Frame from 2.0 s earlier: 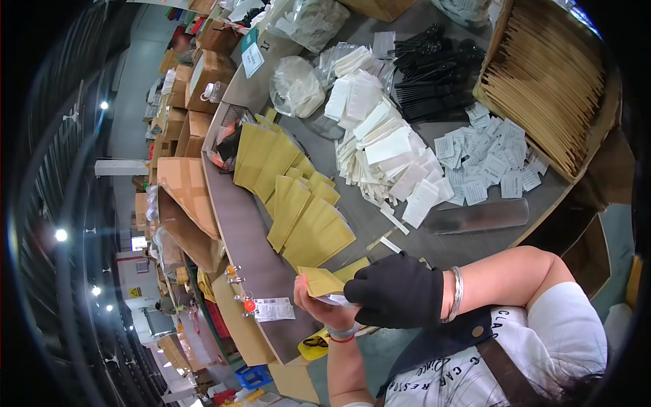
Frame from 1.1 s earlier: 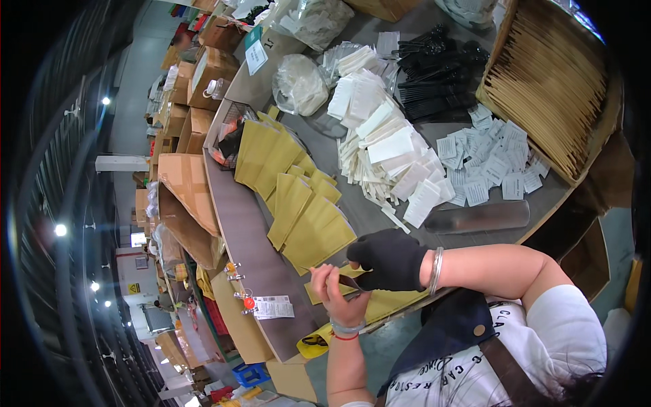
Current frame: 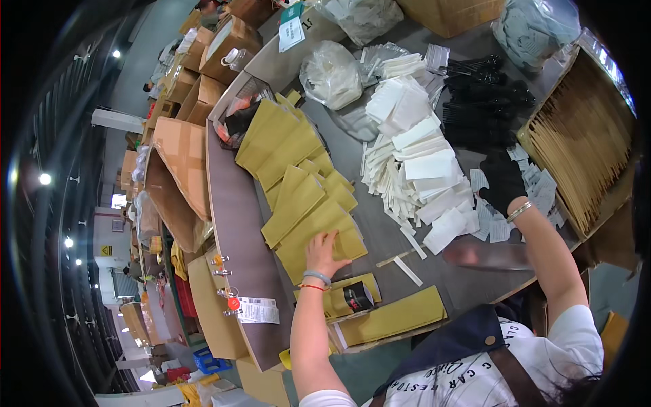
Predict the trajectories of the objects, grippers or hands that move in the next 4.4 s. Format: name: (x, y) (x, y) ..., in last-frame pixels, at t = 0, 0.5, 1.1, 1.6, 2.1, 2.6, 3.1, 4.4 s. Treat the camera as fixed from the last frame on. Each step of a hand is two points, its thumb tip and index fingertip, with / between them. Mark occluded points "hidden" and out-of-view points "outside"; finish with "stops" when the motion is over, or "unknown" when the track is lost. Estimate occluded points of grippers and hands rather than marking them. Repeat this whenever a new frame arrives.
kraft paper sleeve: (341, 244) (335, 246) (350, 266) (362, 270) (376, 283) (344, 291) (344, 291) hidden
kraft paper sleeve: hidden hidden hidden hidden (323, 250) (334, 240) (334, 242) (365, 272)
small white printed packet: hidden (463, 196) (381, 258) (384, 264) hidden hidden hidden hidden
small white printed packet: hidden hidden hidden hidden hidden hidden (477, 193) (390, 266)
left hand: (346, 260)/(334, 232) (340, 250)/(320, 226) (365, 277)/(333, 229) (377, 284)/(347, 231) (384, 296)/(370, 246) (343, 254)/(324, 228) (344, 255)/(318, 232) (365, 288)/(347, 260)
right hand: (484, 191)/(486, 173) (475, 196)/(473, 189) (397, 255)/(397, 248) (394, 271)/(390, 261) (391, 272)/(395, 266) (488, 202)/(484, 178) (488, 197)/(488, 188) (395, 272)/(404, 264)

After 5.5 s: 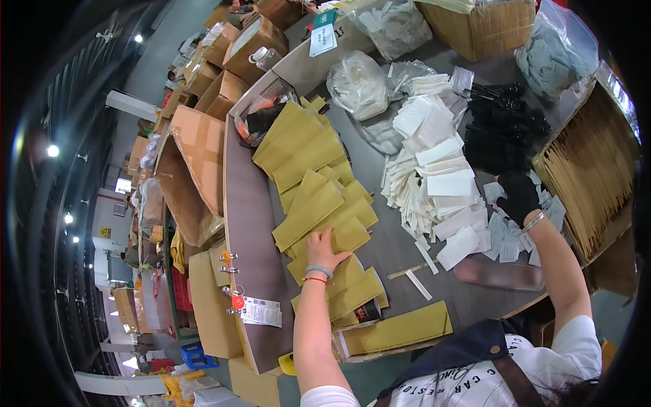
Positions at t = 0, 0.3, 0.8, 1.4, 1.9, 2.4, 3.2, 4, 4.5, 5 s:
kraft paper sleeve: (339, 242) (340, 244) (364, 252) (392, 271) (401, 267) (406, 277) (338, 298) hidden hidden hidden
kraft paper sleeve: hidden hidden hidden (340, 239) (340, 239) (340, 239) (348, 231) (392, 262) (397, 266) (403, 270)
small white printed packet: hidden (498, 189) (482, 217) (420, 252) (423, 248) hidden hidden hidden hidden hidden
small white printed packet: hidden hidden hidden hidden hidden hidden (500, 200) (433, 237) (427, 245) (426, 250)
left hand: (348, 253)/(331, 230) (340, 245)/(330, 231) (377, 278)/(353, 229) (400, 300)/(380, 240) (404, 286)/(386, 238) (402, 294)/(397, 248) (351, 240)/(339, 221) (397, 285)/(377, 234) unknown
right hand: (499, 203)/(500, 183) (503, 196)/(505, 182) (493, 210)/(496, 212) (429, 250)/(438, 250) (432, 252)/(436, 250) (434, 272)/(441, 263) (501, 206)/(502, 193) (445, 240)/(453, 240) (440, 248)/(448, 245) (434, 259)/(439, 257)

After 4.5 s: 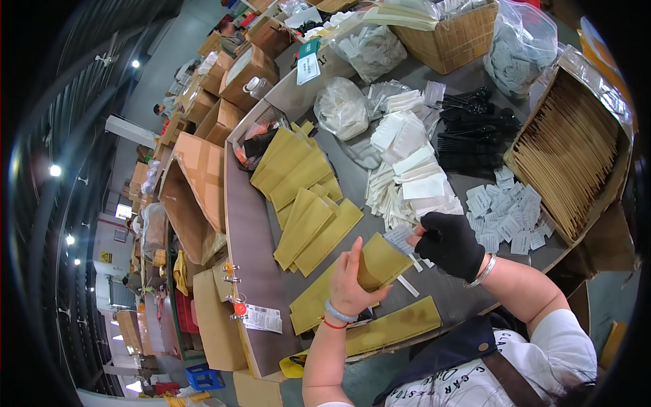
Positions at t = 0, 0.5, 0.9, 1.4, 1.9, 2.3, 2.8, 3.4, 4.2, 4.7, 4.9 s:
kraft paper sleeve: (380, 264) (385, 267) (385, 268) (374, 292) (335, 307) (335, 307) hidden hidden hidden hidden hidden
kraft paper sleeve: hidden (299, 223) (299, 223) (299, 223) (302, 225) (325, 220) (365, 259) (376, 268) (340, 307) hidden hidden
kraft paper sleeve: (330, 237) (330, 237) (330, 237) (330, 237) (330, 237) (330, 237) (330, 237) (330, 237) (339, 228) (340, 230) (335, 226)
small white printed packet: hidden hidden hidden hidden hidden (468, 196) (399, 245) (399, 250) hidden hidden hidden
small white printed packet: hidden hidden hidden hidden hidden hidden hidden hidden (478, 197) (454, 205) (422, 198)
right hand: (412, 240)/(420, 238) (409, 251)/(413, 249) (412, 256)/(417, 252) (423, 261)/(424, 252) (486, 212)/(484, 196) (478, 196)/(478, 193) (410, 235)/(412, 233) (401, 258)/(400, 250) (486, 213)/(488, 201) (465, 207)/(467, 202) (436, 199)/(440, 194)

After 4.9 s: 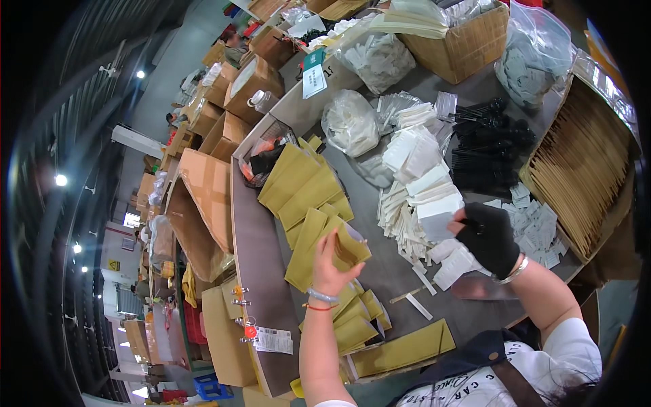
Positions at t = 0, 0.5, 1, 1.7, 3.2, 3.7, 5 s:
kraft paper sleeve: (346, 249) (369, 266) (379, 272) (342, 305) hidden hidden hidden
kraft paper sleeve: hidden hidden (322, 258) (323, 248) (372, 271) (378, 273) (345, 308)
kraft paper sleeve: hidden hidden hidden hidden (303, 257) (303, 257) (343, 228)
small white printed packet: (437, 226) (398, 252) hidden hidden hidden hidden hidden
left hand: (360, 264)/(335, 231) (380, 284)/(351, 243) (387, 288)/(361, 250) (334, 264)/(314, 247) (382, 287)/(349, 257) (382, 292)/(354, 265) (355, 239)/(338, 218)
right hand: (452, 227)/(456, 221) (417, 255)/(420, 249) (408, 268)/(414, 264) (495, 209)/(496, 193) (406, 255)/(416, 255) (407, 272)/(409, 260) (497, 209)/(498, 193)

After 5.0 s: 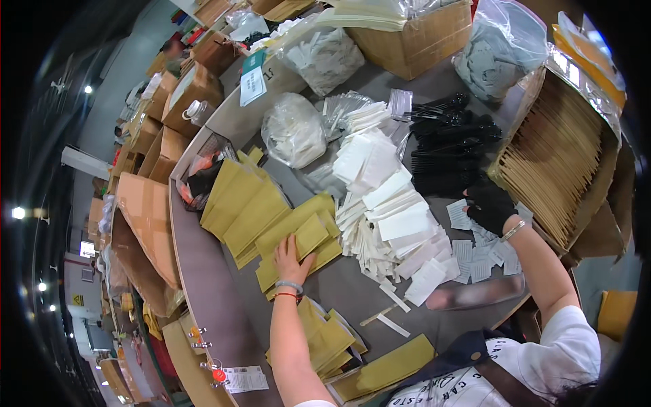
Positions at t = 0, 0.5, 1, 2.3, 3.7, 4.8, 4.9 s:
kraft paper sleeve: (299, 244) (309, 250) (376, 294) (393, 317) (316, 329) hidden hidden
kraft paper sleeve: hidden hidden (305, 255) (305, 255) (309, 238) (364, 310) (366, 314)
small white printed packet: hidden (465, 217) (422, 273) (430, 302) hidden hidden hidden
small white printed packet: hidden hidden hidden hidden (468, 213) (394, 295) (395, 293)
left hand: (314, 255)/(293, 235) (321, 273)/(289, 244) (392, 314)/(351, 284) (404, 337)/(366, 318) (323, 259)/(299, 230) (374, 324)/(338, 299) (375, 326)/(343, 302)
right hand: (470, 211)/(470, 193) (471, 214)/(471, 203) (440, 270)/(447, 271) (439, 311)/(445, 308) (479, 219)/(482, 214) (404, 305)/(412, 301) (402, 308)/(406, 301)

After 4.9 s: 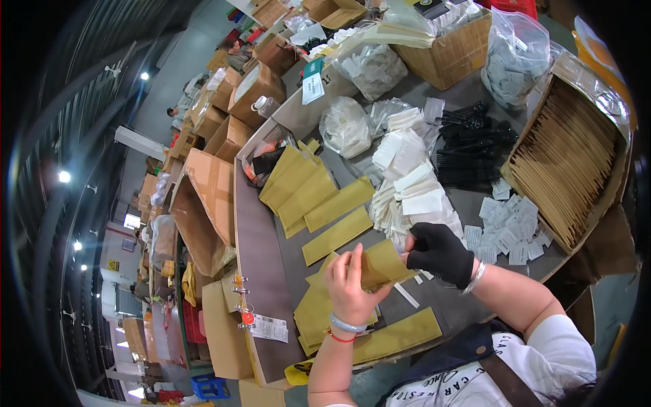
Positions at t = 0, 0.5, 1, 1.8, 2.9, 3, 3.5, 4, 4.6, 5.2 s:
kraft paper sleeve: (378, 266) (331, 307) hidden hidden hidden hidden hidden hidden hidden hidden
kraft paper sleeve: (337, 236) (337, 236) (346, 222) (374, 260) (392, 271) (393, 271) (393, 276) (399, 279) (334, 302) (334, 302)
small white printed packet: hidden hidden hidden hidden (443, 237) (435, 250) (427, 266) hidden hidden hidden
left hand: (385, 280)/(360, 246) (352, 281)/(333, 251) (353, 242)/(339, 218) (379, 282)/(359, 243) (397, 290)/(381, 252) (397, 290)/(381, 252) (397, 293)/(382, 256) (401, 295)/(386, 260) (354, 224)/(343, 204) (344, 213)/(321, 189)
right hand: (403, 258)/(408, 255) (480, 219)/(485, 204) (490, 207)/(490, 198) (488, 191)/(486, 189) (460, 228)/(458, 224) (452, 239)/(450, 234) (438, 252)/(436, 248) (421, 275)/(420, 263) (483, 224)/(486, 208) (471, 198)/(473, 191)

